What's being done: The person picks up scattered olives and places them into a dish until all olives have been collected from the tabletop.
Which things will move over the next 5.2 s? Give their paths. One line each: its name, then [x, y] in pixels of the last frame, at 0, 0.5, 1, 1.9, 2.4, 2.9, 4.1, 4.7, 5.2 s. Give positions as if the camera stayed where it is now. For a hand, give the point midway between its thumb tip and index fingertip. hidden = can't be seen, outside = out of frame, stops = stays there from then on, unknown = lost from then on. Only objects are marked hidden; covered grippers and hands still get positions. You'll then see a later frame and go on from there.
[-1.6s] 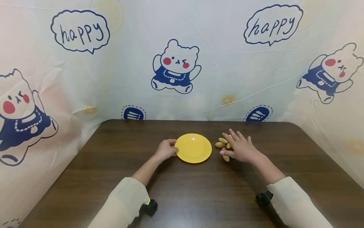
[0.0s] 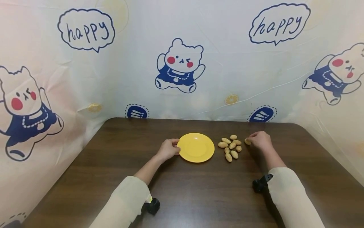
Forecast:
tan olive: [247, 141] [247, 141] [246, 141] [240, 134] [231, 132] [219, 131] [193, 134] [189, 141] [189, 141]
right hand: [243, 140] [243, 142] [243, 142] [237, 134] [227, 132] [215, 131] [189, 134] [184, 141] [184, 141]

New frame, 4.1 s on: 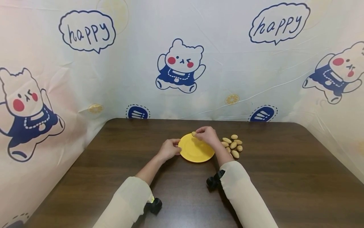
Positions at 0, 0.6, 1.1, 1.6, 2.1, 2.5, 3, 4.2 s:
tan olive: [194, 134] [190, 141] stops
right hand: [190, 134] [185, 141] [185, 142] [188, 140] [196, 137] [203, 136] [215, 133] [230, 134]

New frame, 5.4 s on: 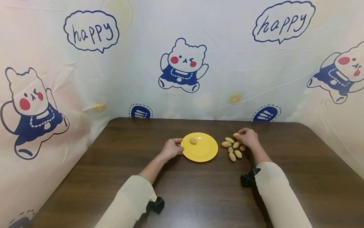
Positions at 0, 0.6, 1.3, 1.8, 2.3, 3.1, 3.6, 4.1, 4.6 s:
tan olive: [236, 136] [233, 134] [225, 134] [219, 134] [212, 135] [201, 138] [199, 139] stops
right hand: [233, 135] [229, 134] [221, 134] [215, 134] [208, 135] [196, 138] stops

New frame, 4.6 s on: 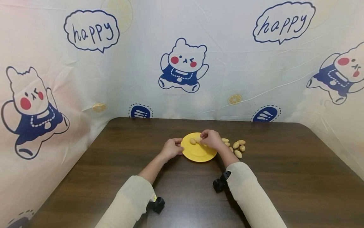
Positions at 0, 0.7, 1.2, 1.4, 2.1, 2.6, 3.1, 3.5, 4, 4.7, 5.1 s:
right hand: [195, 140] [197, 140] [202, 139] [205, 138] [216, 137] [220, 137] [220, 139] [219, 140] [219, 141] [219, 139] [217, 138]

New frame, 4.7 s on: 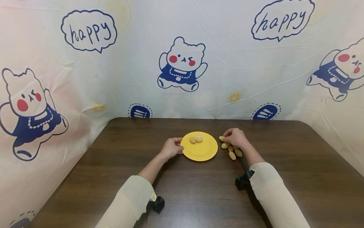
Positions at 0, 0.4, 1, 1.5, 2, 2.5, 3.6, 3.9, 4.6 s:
slender tan olive: [222, 138] [221, 137] [217, 136] [213, 137] [209, 138] [207, 139] stops
right hand: [219, 138] [217, 137] [213, 136] [209, 137] [205, 138] stops

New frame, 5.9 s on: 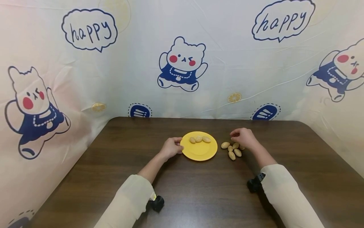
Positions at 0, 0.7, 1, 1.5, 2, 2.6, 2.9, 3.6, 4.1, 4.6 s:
tan olive: [241, 141] [241, 141] [240, 141] [240, 141] [240, 140] [239, 138] [237, 137] [227, 137] [218, 138] [211, 139]
right hand: [226, 137] [236, 136] [236, 139] [235, 140] [236, 140] [234, 138] [232, 136] [222, 136] [212, 137] [206, 138]

